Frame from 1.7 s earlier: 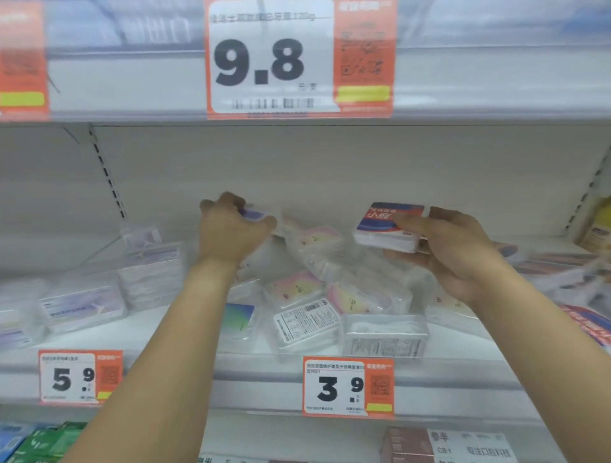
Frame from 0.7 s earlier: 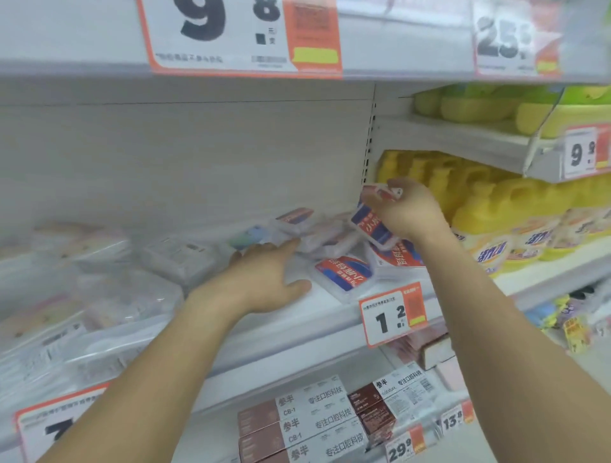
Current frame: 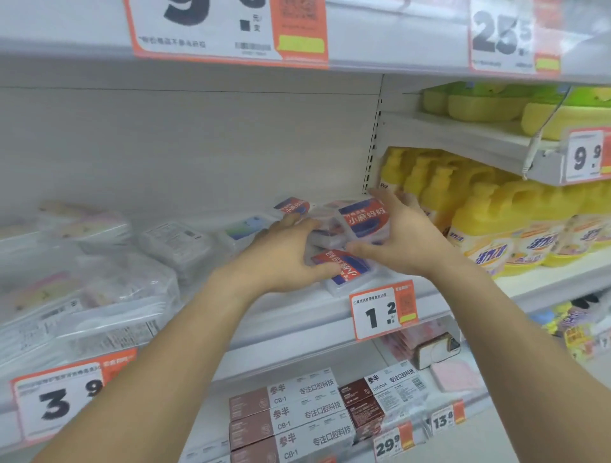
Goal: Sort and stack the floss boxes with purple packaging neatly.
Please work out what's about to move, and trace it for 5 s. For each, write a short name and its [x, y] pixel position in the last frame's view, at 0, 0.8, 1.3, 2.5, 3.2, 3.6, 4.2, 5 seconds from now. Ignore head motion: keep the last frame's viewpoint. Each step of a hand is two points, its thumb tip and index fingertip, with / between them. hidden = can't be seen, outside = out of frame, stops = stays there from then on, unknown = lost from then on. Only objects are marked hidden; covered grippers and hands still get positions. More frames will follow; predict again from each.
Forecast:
blue-green floss box: [110, 332] [110, 332] [110, 332] [122, 318] hidden hidden hidden hidden
left hand: [340, 264]/[324, 222] [98, 300]/[82, 255] [23, 328]/[53, 301] outside outside outside outside outside
right hand: [344, 245]/[366, 192] [160, 270]/[187, 202] [106, 297]/[147, 248] [110, 316]/[117, 276] outside outside outside outside

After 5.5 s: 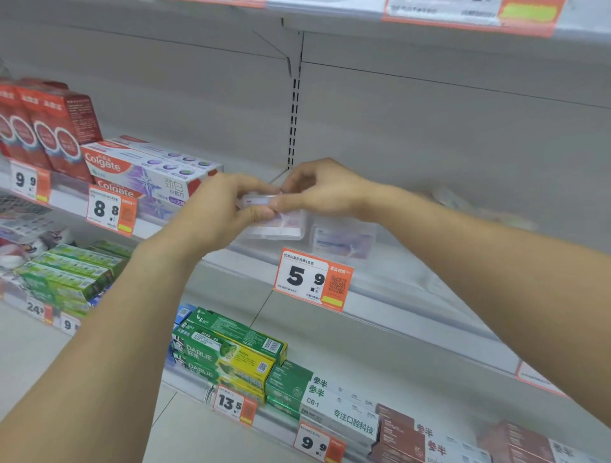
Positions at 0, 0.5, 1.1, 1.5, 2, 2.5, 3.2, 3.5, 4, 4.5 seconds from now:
purple floss box: [274, 219] [276, 217] [295, 232] [305, 231] [294, 228] stops
purple floss box: [394, 197] [394, 197] [394, 197] [394, 197] [383, 170] [339, 127] [360, 204] stops
purple floss box: [332, 185] [332, 185] [332, 185] [332, 185] [332, 185] [332, 185] [332, 185] [327, 181] [298, 156] [313, 193]
left hand: [272, 209]/[280, 187] [269, 221]/[269, 200] [310, 253]/[314, 211] [320, 251]/[327, 208] [326, 156]/[318, 150] [323, 111]/[323, 125] [349, 214]/[322, 184] [339, 202]/[311, 178] [276, 161]/[271, 144] [305, 182]/[293, 180]
right hand: [268, 207]/[282, 193] [350, 251]/[352, 211] [334, 265]/[334, 214] [335, 262]/[339, 214] [376, 194]/[387, 158] [352, 133]/[339, 148] [350, 166]/[360, 167] [319, 185]/[325, 155] [293, 158]/[313, 163] [332, 177]/[341, 175]

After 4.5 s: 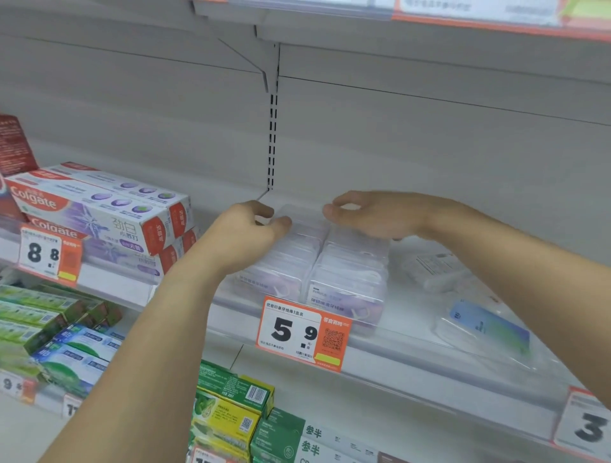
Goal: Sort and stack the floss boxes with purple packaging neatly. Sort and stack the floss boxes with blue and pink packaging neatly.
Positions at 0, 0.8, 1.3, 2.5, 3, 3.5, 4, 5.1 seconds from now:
purple floss box: [274, 273] [297, 280] [277, 277] hidden hidden hidden hidden hidden
purple floss box: [347, 294] [330, 291] [370, 310] hidden hidden hidden hidden hidden
blue-green floss box: [487, 331] [487, 331] [487, 331] [595, 333] [609, 345] outside outside outside
left hand: [289, 214]/[275, 210] [308, 230]/[312, 220] [449, 217]/[454, 222] outside/[597, 278] outside/[603, 308] outside outside/[605, 293] outside
right hand: [320, 207]/[328, 202] [328, 256]/[342, 243] [556, 303]/[537, 286] outside outside outside outside outside

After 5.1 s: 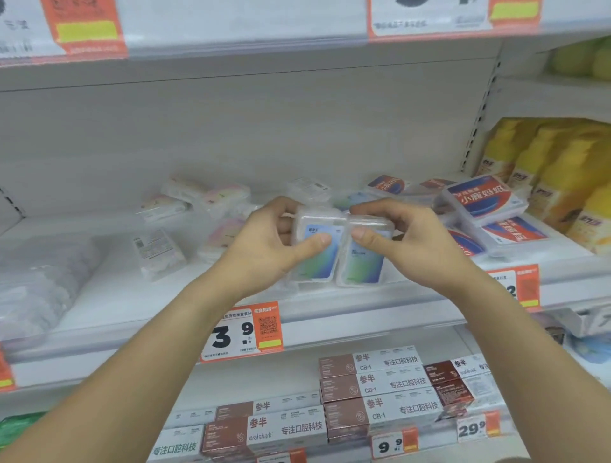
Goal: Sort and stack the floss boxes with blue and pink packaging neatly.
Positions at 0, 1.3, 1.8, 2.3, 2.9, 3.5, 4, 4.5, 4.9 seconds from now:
blue-green floss box: [317, 246] [315, 261] [310, 267] [310, 267] [310, 267] [310, 267] [310, 267] [310, 268] [298, 272]
blue-green floss box: [366, 251] [360, 259] [347, 261] [347, 261] [347, 261] [347, 261] [347, 261] [359, 261] [351, 265]
blue-green floss box: hidden [257, 271] [231, 231] [217, 250] [324, 179] [348, 174] [367, 190] [350, 225] [342, 228]
blue-green floss box: [158, 253] [158, 253] hidden hidden [166, 246] [193, 199] [301, 213] [303, 232] [292, 235]
left hand: [328, 238]/[312, 220] [280, 290]/[287, 265] [204, 172]/[241, 202] [207, 156]/[231, 214] [180, 265]/[165, 225] [133, 140]/[164, 188] [300, 173]/[291, 185] [329, 230]/[323, 225] [320, 232]/[323, 224]
right hand: [353, 233]/[349, 213] [323, 257]/[334, 237] [340, 182]/[342, 180] [214, 261]/[227, 181] [325, 186]/[347, 145] [351, 178]/[375, 136] [373, 194]/[383, 154] [347, 216]/[348, 224] [321, 221]/[325, 216]

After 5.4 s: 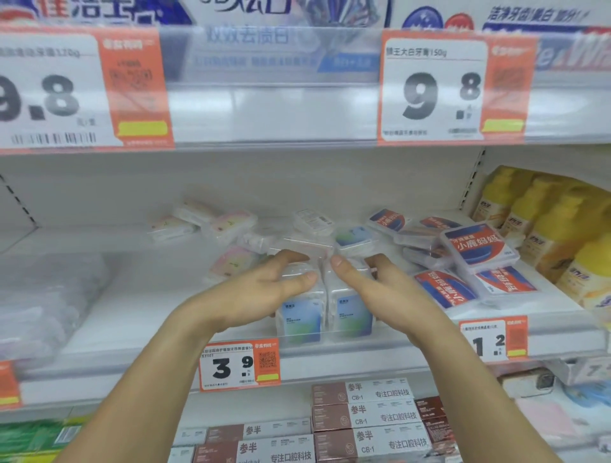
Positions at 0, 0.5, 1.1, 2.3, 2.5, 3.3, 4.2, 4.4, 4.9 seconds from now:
blue-green floss box: [301, 310] [299, 312] [299, 312] [299, 312] [299, 312] hidden [300, 309] [300, 307] [286, 312]
blue-green floss box: [350, 305] [350, 313] [350, 313] [350, 313] [350, 313] [350, 313] [350, 313] [350, 313] [336, 308]
blue-green floss box: [346, 268] [342, 272] [342, 272] hidden hidden hidden hidden hidden [322, 271]
blue-green floss box: [300, 271] [295, 274] [295, 274] hidden hidden hidden [291, 270] [290, 271] [277, 270]
pink-yellow floss box: [298, 256] [298, 256] [300, 250] [189, 267] [173, 298] [204, 313] [208, 311] [206, 312] [192, 314]
pink-yellow floss box: hidden [379, 269] [359, 255] [261, 234] [232, 249] [246, 309] [252, 308] [249, 309] [233, 312]
left hand: [322, 267]/[319, 252] [303, 216]/[310, 214] [298, 247]/[302, 229] [189, 284]/[166, 233] [172, 302]/[170, 267] [196, 313]/[209, 293] [238, 308]/[237, 277] [234, 310]/[234, 276] [222, 311]/[221, 285]
right hand: [336, 253]/[351, 259] [373, 263]/[382, 250] [370, 257]/[375, 230] [254, 255]/[289, 202] [229, 257]/[245, 219] [235, 298]/[241, 282] [266, 329]/[263, 257] [294, 285]/[305, 231] [306, 323]/[306, 270]

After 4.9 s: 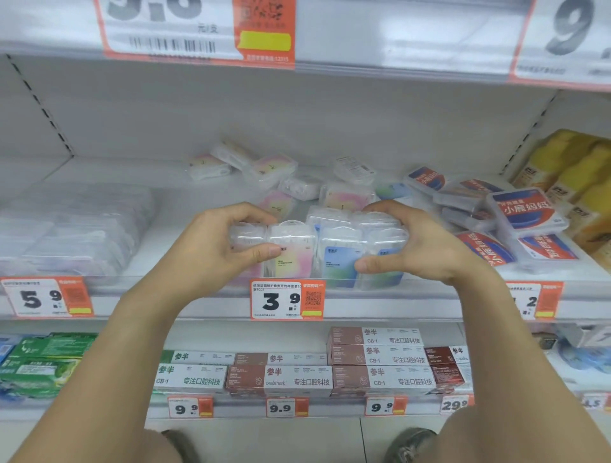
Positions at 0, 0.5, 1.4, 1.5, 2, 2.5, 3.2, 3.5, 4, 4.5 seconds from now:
pink-yellow floss box: [248, 250] [239, 250] [242, 246] [234, 254] stops
pink-yellow floss box: [277, 204] [277, 204] [277, 204] [277, 204] [277, 204] [277, 204] [270, 200] [224, 130] [211, 177] [226, 216]
pink-yellow floss box: [347, 198] [347, 198] [347, 198] [347, 198] [347, 198] [347, 198] [346, 162] [326, 167] [293, 178] [275, 213]
left hand: [281, 249]/[278, 226] [270, 250]/[267, 226] [277, 245]/[273, 220] [297, 231]/[284, 193] [341, 249]/[332, 200] [278, 167]/[273, 170] [275, 212]/[259, 172] [238, 154]/[208, 109] [219, 175]/[207, 147] [229, 216]/[240, 201]
right hand: [357, 268]/[358, 219] [333, 272]/[311, 204] [359, 268]/[345, 205] [362, 269]/[351, 204] [365, 273]/[364, 211] [355, 172]/[361, 155] [356, 174]/[364, 150] [338, 186]/[346, 156] [308, 176]/[301, 141] [281, 209]/[273, 194]

